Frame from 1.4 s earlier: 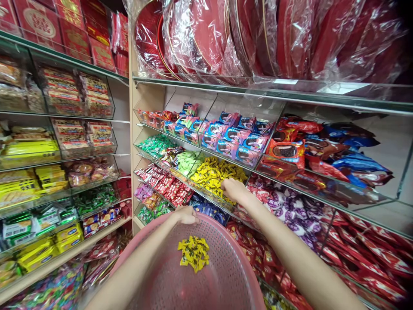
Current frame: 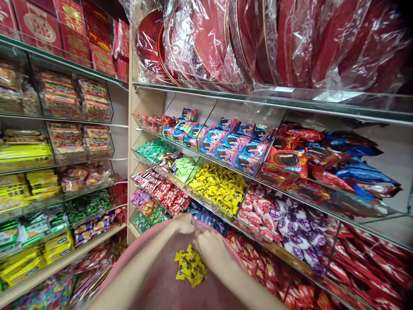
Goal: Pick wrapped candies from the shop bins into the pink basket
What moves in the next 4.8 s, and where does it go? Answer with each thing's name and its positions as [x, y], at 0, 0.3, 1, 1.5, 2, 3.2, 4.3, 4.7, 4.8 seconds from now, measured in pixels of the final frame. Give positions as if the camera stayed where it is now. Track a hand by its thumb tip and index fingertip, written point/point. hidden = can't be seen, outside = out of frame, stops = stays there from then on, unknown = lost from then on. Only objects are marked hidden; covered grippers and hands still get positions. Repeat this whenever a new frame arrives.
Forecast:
pink perforated plastic basket: [188, 280] [188, 277] [189, 281] [190, 296] [189, 283] [189, 285] [184, 293] [187, 282] [188, 282]
small bunch of yellow wrapped candies: hidden hidden [223, 191] [198, 245] [195, 244] [204, 218] [199, 250] hidden hidden
right hand: [199, 237]/[197, 236] [217, 193]/[215, 194] [216, 189]/[214, 190] [198, 237]/[199, 239] [202, 241]/[199, 237] [206, 218]/[204, 215] [202, 253]/[200, 246] [219, 196]/[217, 195] [222, 194]/[220, 189]

